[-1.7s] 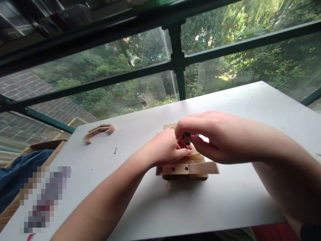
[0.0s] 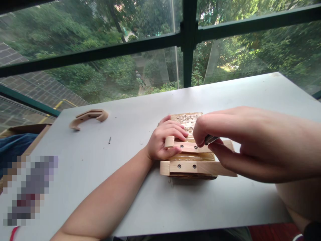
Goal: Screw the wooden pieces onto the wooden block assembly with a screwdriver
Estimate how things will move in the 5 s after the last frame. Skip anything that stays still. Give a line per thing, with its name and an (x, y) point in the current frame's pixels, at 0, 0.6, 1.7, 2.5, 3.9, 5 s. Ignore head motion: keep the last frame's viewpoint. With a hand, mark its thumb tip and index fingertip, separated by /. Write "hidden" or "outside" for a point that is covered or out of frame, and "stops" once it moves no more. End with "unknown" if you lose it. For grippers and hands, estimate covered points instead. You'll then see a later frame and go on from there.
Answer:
black-handled screwdriver: (209, 140) (207, 134) (210, 130) (209, 129) (208, 134) (199, 133)
left hand: (184, 151)/(184, 143) (183, 148)/(184, 143) (184, 149)/(180, 146) (183, 149)/(181, 149) (183, 148)/(181, 149) (186, 149)/(178, 147)
right hand: (213, 148)/(212, 151) (211, 143)/(205, 145) (209, 135)/(205, 137) (213, 136)/(203, 135) (202, 136)/(207, 136) (195, 138)/(197, 139)

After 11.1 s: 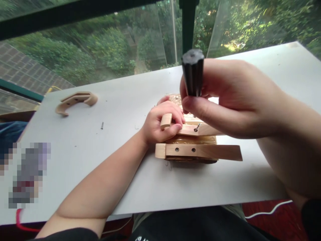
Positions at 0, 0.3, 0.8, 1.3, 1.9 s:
black-handled screwdriver: (193, 84) (206, 81) (207, 89) (208, 95) (205, 104)
right hand: (188, 103)/(191, 107) (195, 101)/(193, 89) unknown

